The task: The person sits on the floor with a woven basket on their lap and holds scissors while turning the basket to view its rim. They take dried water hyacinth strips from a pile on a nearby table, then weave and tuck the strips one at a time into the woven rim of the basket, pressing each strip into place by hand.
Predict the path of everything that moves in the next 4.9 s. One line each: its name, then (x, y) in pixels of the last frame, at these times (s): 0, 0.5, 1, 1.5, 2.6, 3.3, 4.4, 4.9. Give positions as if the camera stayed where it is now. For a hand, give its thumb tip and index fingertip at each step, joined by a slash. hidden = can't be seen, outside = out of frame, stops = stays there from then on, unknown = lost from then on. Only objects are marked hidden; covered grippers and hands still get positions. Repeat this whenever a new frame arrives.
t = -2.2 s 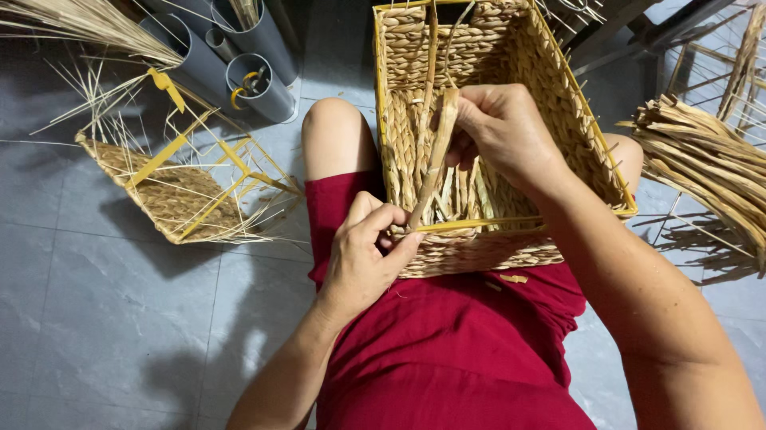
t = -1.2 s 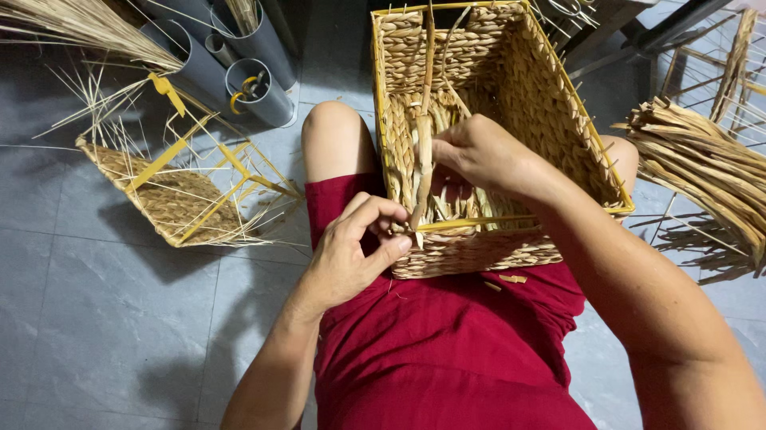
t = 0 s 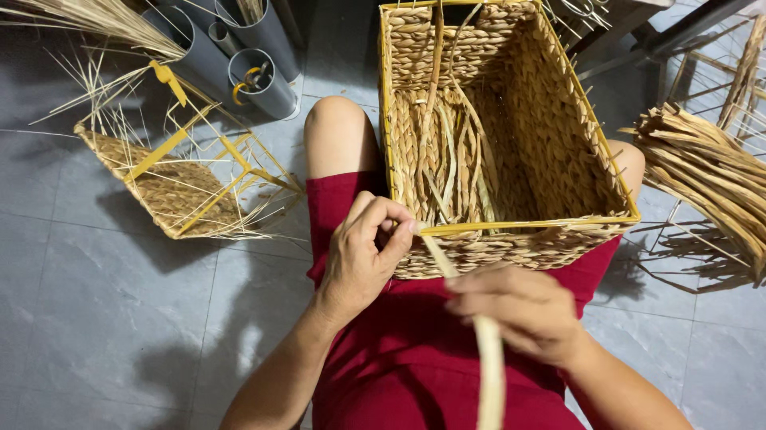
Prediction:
dried water hyacinth strip: (487, 332) (512, 221) (460, 102) (445, 137) (436, 149) (445, 158) (507, 334) (559, 343)
left hand: (411, 222)/(403, 216) (407, 235)/(412, 222) (424, 234)/(415, 223) (423, 238)/(410, 227) (424, 235)/(409, 222) (419, 227)/(412, 221) (421, 224)/(411, 219) (425, 237)/(437, 224)
right hand: (471, 320)/(461, 300) (540, 223)/(533, 239) (463, 75)/(450, 54) (446, 107)/(438, 128) (440, 116)/(433, 138) (448, 156)/(448, 147) (468, 312)/(452, 292) (518, 330)/(510, 319)

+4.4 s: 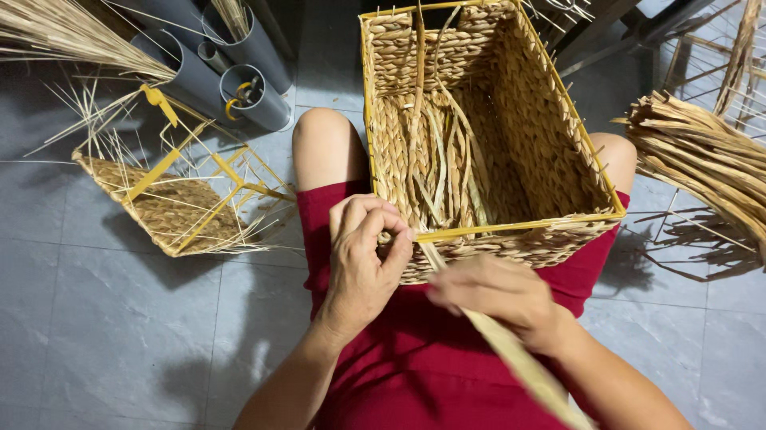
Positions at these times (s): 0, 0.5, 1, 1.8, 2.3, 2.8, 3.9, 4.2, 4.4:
dried water hyacinth strip: (499, 337) (551, 343) (394, 96) (425, 167) (417, 168) (421, 166) (443, 182) (432, 193) (433, 194)
left hand: (409, 231)/(399, 226) (415, 243)/(425, 230) (421, 230)/(420, 226) (419, 244)/(409, 229) (419, 248)/(404, 224) (418, 245)/(405, 225) (418, 236)/(410, 230) stops
right hand: (460, 316)/(442, 297) (509, 333)/(501, 321) (399, 104)/(389, 42) (430, 134)/(426, 153) (420, 145)/(417, 161) (424, 138)/(422, 157) (435, 240)/(445, 227) (456, 245)/(461, 229) (433, 256)/(430, 247)

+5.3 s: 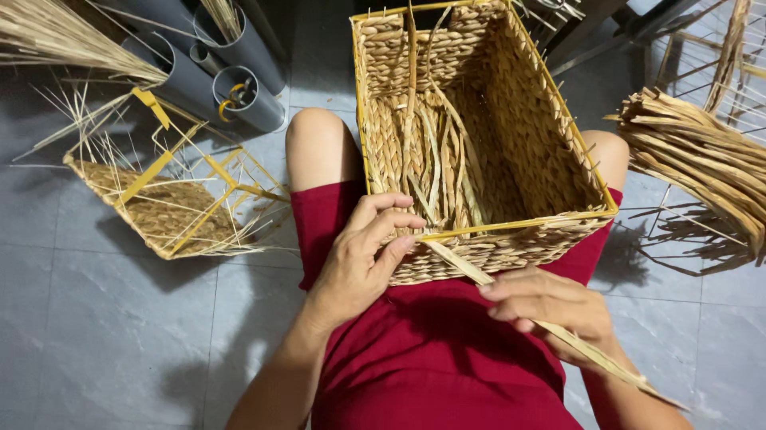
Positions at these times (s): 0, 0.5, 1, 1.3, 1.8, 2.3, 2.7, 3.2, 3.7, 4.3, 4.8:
dried water hyacinth strip: (545, 322) (471, 342) (411, 106) (435, 130) (454, 156) (455, 155) (453, 154) (450, 158) (436, 175) (430, 180) (434, 175)
left hand: (411, 239)/(412, 222) (415, 245)/(429, 231) (423, 229)/(415, 228) (421, 229)/(413, 228) (410, 200)/(397, 166) (404, 186)/(410, 200) (276, 157)/(291, 179) (423, 246)/(409, 223) (426, 241)/(406, 234) stops
right hand: (508, 318)/(497, 307) (467, 380)/(463, 356) (419, 97)/(428, 21) (443, 113)/(440, 98) (467, 125)/(449, 129) (470, 122)/(458, 118) (470, 121)/(457, 118) (462, 129)/(448, 134) (445, 149)/(435, 160) (435, 159)/(428, 173) (448, 149)/(439, 161)

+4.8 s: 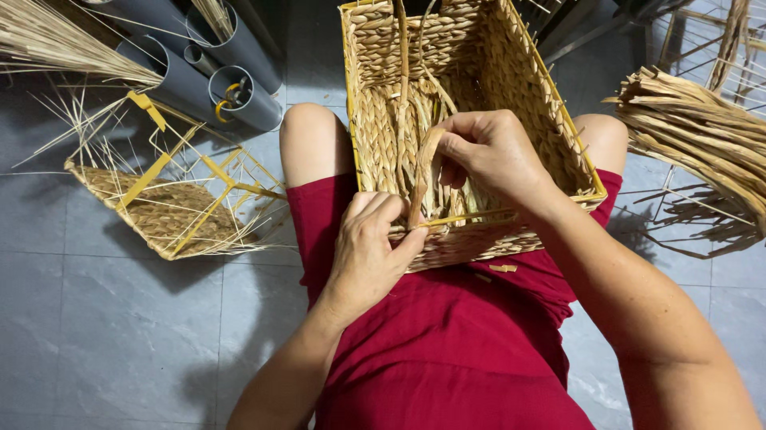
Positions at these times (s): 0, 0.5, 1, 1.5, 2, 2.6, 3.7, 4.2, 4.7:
dried water hyacinth strip: (425, 161) (417, 171) (413, 180) (417, 194) (434, 256) (490, 283) (489, 126) (509, 287) (513, 304)
left hand: (420, 227)/(399, 223) (421, 235)/(399, 218) (415, 236)/(403, 216) (419, 231)/(404, 216) (418, 229)/(405, 219) (417, 228)/(406, 215) (411, 226)/(406, 220) (403, 234)/(404, 225) (411, 238)/(413, 229)
right hand: (437, 135)/(429, 147) (425, 146)/(421, 160) (420, 162)/(422, 184) (459, 236)/(448, 217) (452, 324)/(454, 318) (467, 278)/(454, 265) (489, 156)/(495, 113) (547, 257)/(512, 255) (483, 242)/(469, 239)

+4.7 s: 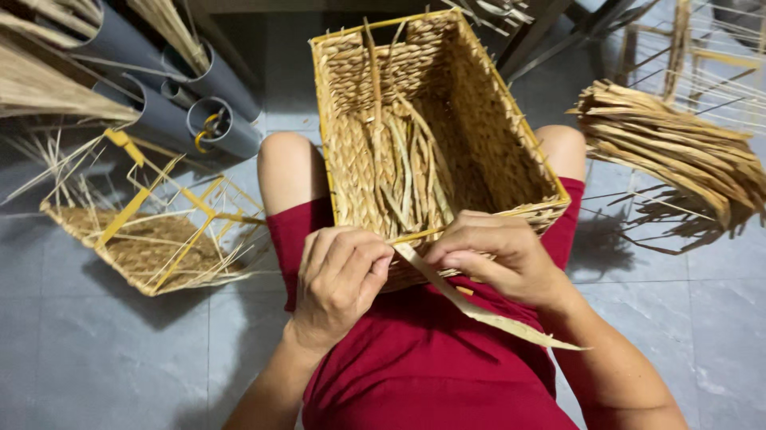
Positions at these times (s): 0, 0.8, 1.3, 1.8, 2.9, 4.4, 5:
rectangular woven basket with yellow rim: (429, 153) (426, 157) (428, 174) (431, 166) (442, 143) (413, 164) (415, 163)
dried water hyacinth strip: (481, 314) (469, 314) (409, 291) (425, 285) (479, 300) (458, 301) (458, 301)
metal scissors: hidden outside outside outside (488, 251) (755, 146) (721, 136)
left hand: (383, 257)/(383, 249) (377, 256)/(380, 237) (385, 271)/(385, 267) (390, 262)/(390, 259) (390, 253)/(387, 245) (287, 243)/(283, 239) (295, 248)/(299, 241)
right hand: (449, 257)/(437, 255) (540, 28)/(536, 14) (506, 1)/outside outside (532, 265)/(507, 219) (708, 163)/(744, 149) (691, 158)/(733, 136)

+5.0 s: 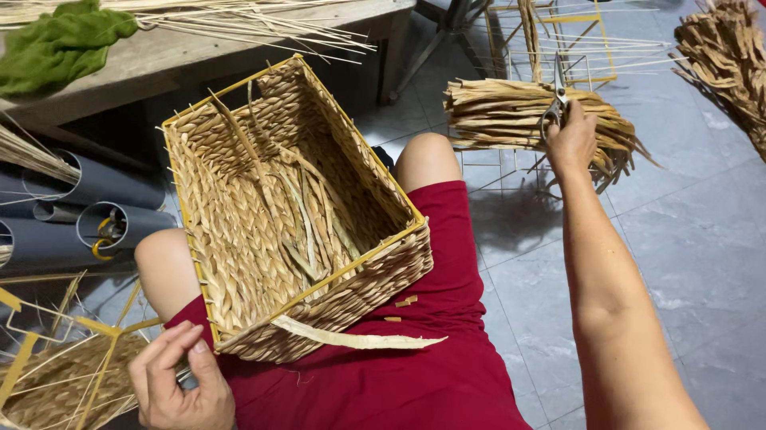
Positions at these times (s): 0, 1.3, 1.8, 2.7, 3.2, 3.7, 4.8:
rectangular woven basket with yellow rim: (296, 215) (295, 215) (298, 214) (298, 204) (304, 193) stops
dried water hyacinth strip: (357, 342) (357, 342) (357, 342) (357, 342) (314, 315) (264, 253) (273, 245)
metal scissors: (559, 99) (568, 142) (568, 138) (532, 110) (491, 124) stops
left hand: (195, 342)/(195, 335) (197, 335)/(202, 329) (199, 335)/(203, 330) (219, 343)/(215, 333) (270, 315)/(270, 295) (284, 297)/(278, 298) (299, 301)/(278, 299)
right hand: (552, 121)/(575, 93) (583, 163)/(588, 141) (581, 146)/(584, 131) (551, 131)/(549, 117) (362, 331)/(326, 345) (291, 227)/(270, 197) (264, 220)/(266, 227)

